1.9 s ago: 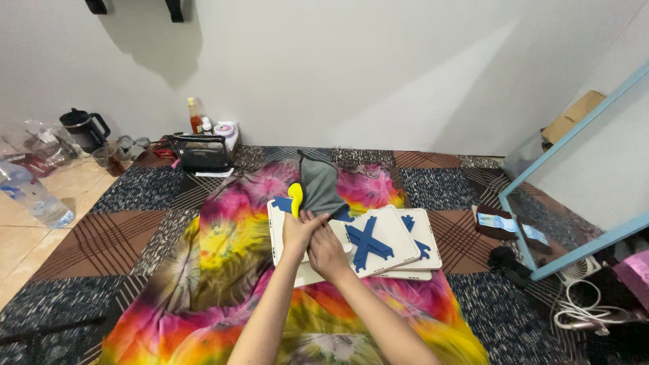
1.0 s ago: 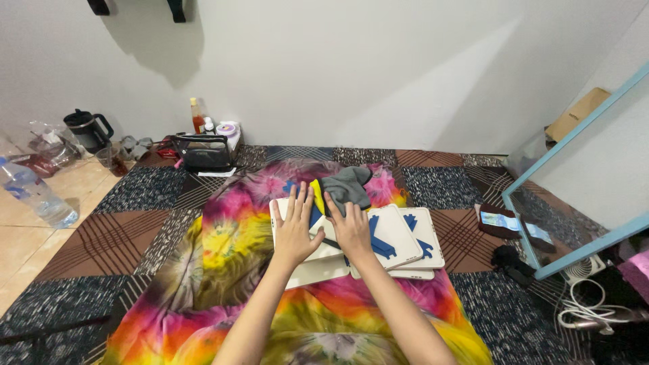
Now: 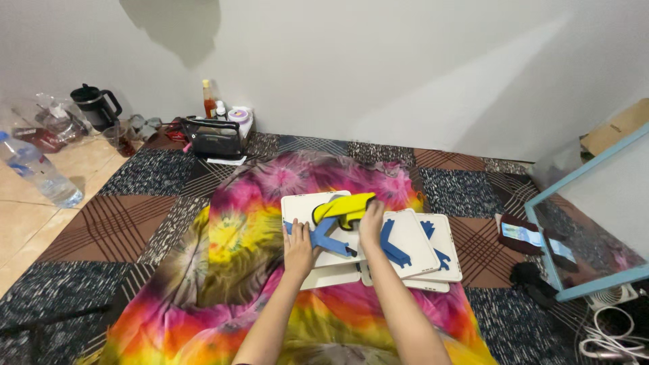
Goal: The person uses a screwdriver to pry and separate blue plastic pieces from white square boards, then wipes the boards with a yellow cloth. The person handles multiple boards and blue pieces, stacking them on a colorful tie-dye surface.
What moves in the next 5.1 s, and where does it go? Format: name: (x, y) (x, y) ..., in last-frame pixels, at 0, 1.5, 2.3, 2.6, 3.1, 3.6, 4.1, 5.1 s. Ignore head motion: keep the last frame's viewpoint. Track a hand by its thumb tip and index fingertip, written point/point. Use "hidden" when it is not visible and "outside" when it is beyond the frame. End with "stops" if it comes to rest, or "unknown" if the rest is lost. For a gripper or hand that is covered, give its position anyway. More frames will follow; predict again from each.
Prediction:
yellow and gray cloth: (343, 209) (336, 213) (399, 222) (399, 237) (407, 240) stops
blue X-shaped plastic piece: (318, 237) (306, 230) (303, 209) (298, 208) (329, 220) (337, 221) (333, 213) (318, 215)
left hand: (324, 248)/(304, 223) (311, 254)/(307, 237) (293, 232)/(291, 221) (289, 227)/(296, 222) (307, 232)/(314, 227) (290, 237)/(302, 235) (292, 227)/(307, 227) (278, 232)/(282, 227)
right hand: (373, 199)/(373, 198) (314, 244)/(311, 227) (428, 213)/(428, 213) (413, 232)/(431, 227) (340, 230)/(338, 223) (347, 232)/(345, 226) (341, 225)/(341, 219) (338, 209)/(339, 211)

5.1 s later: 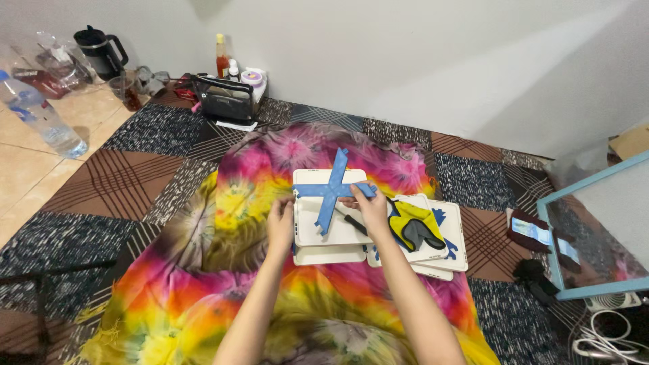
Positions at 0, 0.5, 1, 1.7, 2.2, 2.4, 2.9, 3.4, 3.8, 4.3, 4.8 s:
blue X-shaped plastic piece: (333, 191) (326, 191) (308, 191) (302, 193) (289, 192) (289, 194) (290, 197) (288, 200) (285, 176) (294, 174) (295, 174)
black-handled screwdriver: (353, 222) (353, 222) (353, 222) (353, 222) (353, 222) (340, 212) (323, 193) (371, 180) (380, 212) (360, 210) (318, 168)
two-tier rack of white square boards: (332, 210) (332, 210) (332, 210) (332, 210) (332, 210) (332, 210) (332, 210) (332, 211) (322, 215) (322, 220) (320, 222)
left hand: (289, 204)/(292, 199) (279, 229)/(277, 216) (270, 228)/(268, 214) (283, 219)/(282, 199) (296, 207)/(291, 193) (295, 205)/(295, 201) (297, 208)/(296, 203) (295, 211)/(296, 210) (288, 189)/(288, 188) (295, 185)/(291, 186) (294, 184)/(291, 186)
right hand: (354, 187)/(355, 189) (341, 189)/(341, 180) (315, 190)/(315, 186) (301, 194)/(306, 188) (308, 210)/(309, 185) (341, 216)/(348, 204) (325, 194)/(328, 190) (354, 188)/(366, 188) (363, 218)/(367, 216) (365, 218)/(370, 218) (327, 177)/(322, 171)

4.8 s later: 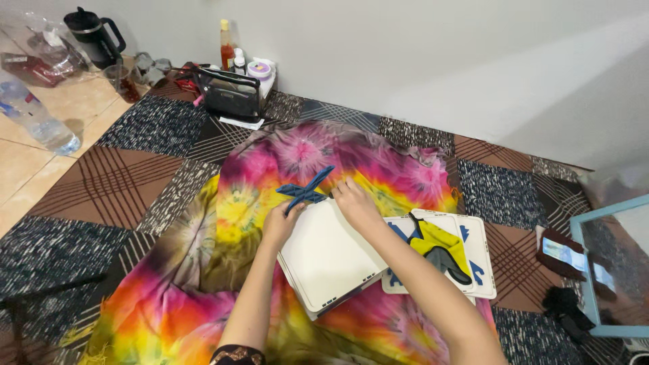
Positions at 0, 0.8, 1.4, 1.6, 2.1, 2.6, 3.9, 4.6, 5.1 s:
blue X-shaped plastic piece: (305, 193) (305, 192) (302, 188) (302, 189) (302, 194) (302, 192) (290, 177) (297, 186) (303, 188)
black-handled screwdriver: (334, 193) (328, 185) (322, 176) (322, 177) (337, 187) (337, 184) (373, 193) stops
left hand: (303, 206)/(300, 206) (302, 205)/(299, 210) (301, 204)/(299, 211) (301, 203)/(299, 210) (299, 208)/(298, 213) (298, 207)/(298, 212) (283, 189)/(290, 194) (298, 203)/(296, 205) (302, 204)/(303, 202)
right hand: (342, 201)/(337, 193) (322, 190)/(325, 180) (316, 182)/(316, 166) (315, 182)/(316, 167) (333, 193)/(338, 185) (329, 185)/(338, 180) (386, 184)/(380, 192) stops

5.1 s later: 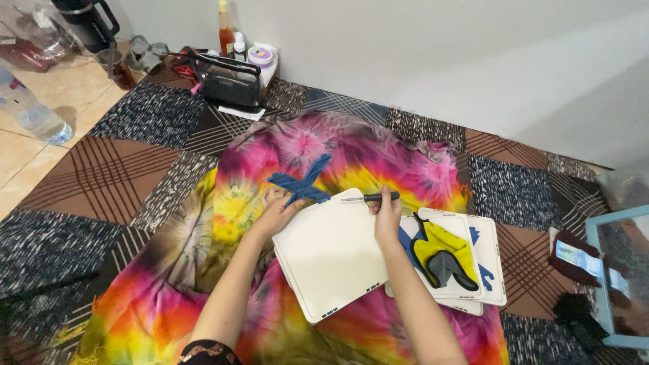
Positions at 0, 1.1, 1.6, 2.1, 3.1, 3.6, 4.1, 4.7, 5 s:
black-handled screwdriver: (373, 198) (337, 193) (333, 186) (333, 212) (331, 181) (337, 197) (337, 202) (328, 206) (324, 208)
right hand: (387, 188)/(382, 196) (330, 200)/(336, 193) (323, 194)/(329, 186) (326, 218)/(329, 208) (322, 189)/(329, 185) (330, 204)/(332, 195) (335, 208)/(336, 198) (322, 192)/(321, 192) (321, 192)/(321, 191)

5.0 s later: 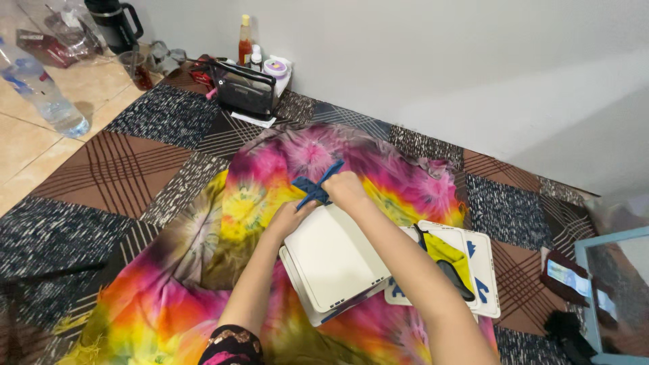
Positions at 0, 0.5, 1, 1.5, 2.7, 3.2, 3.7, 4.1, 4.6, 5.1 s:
black-handled screwdriver: (334, 206) (327, 209) hidden hidden hidden (310, 216) (300, 211) (297, 211) stops
left hand: (313, 205)/(309, 210) (292, 216)/(294, 214) (293, 221)/(294, 216) (290, 220)/(291, 216) (289, 218)/(290, 212) (294, 222)/(286, 208) (300, 224)/(293, 213) (298, 226)/(287, 209) (298, 225)/(293, 216) (299, 225)/(291, 216)
right hand: (330, 193)/(331, 192) (335, 215)/(332, 206) (313, 209)/(310, 207) (298, 203)/(299, 204) (301, 219)/(300, 215) (323, 218)/(319, 212) (309, 209)/(305, 208) stops

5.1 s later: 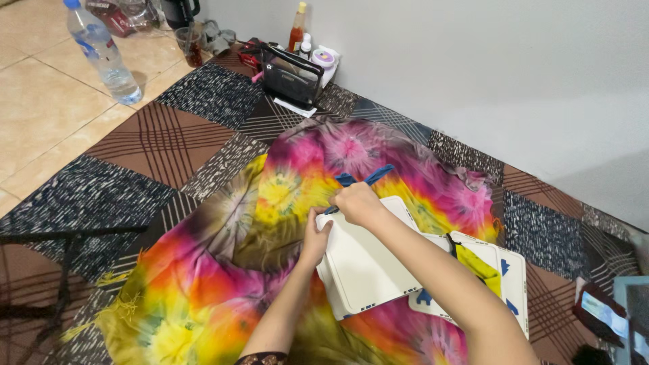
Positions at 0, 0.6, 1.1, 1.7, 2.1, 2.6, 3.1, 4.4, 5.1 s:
black-handled screwdriver: (334, 210) (361, 210) (381, 202) (373, 198) (376, 200) (378, 203) (376, 200) hidden (400, 213)
left hand: (332, 221)/(326, 211) (334, 221)/(331, 202) (354, 210)/(346, 201) (355, 213)/(352, 203) (352, 215)/(346, 207) (351, 213)/(348, 207) (352, 213)/(353, 204) (351, 213)/(351, 206) (352, 211)/(346, 207)
right hand: (346, 208)/(339, 207) (370, 214)/(366, 208) (394, 206)/(391, 203) (382, 201)/(385, 195) (382, 200)/(383, 197) (382, 209)/(381, 201) (378, 204)/(376, 198) (375, 200)/(373, 199) (397, 221)/(399, 210)

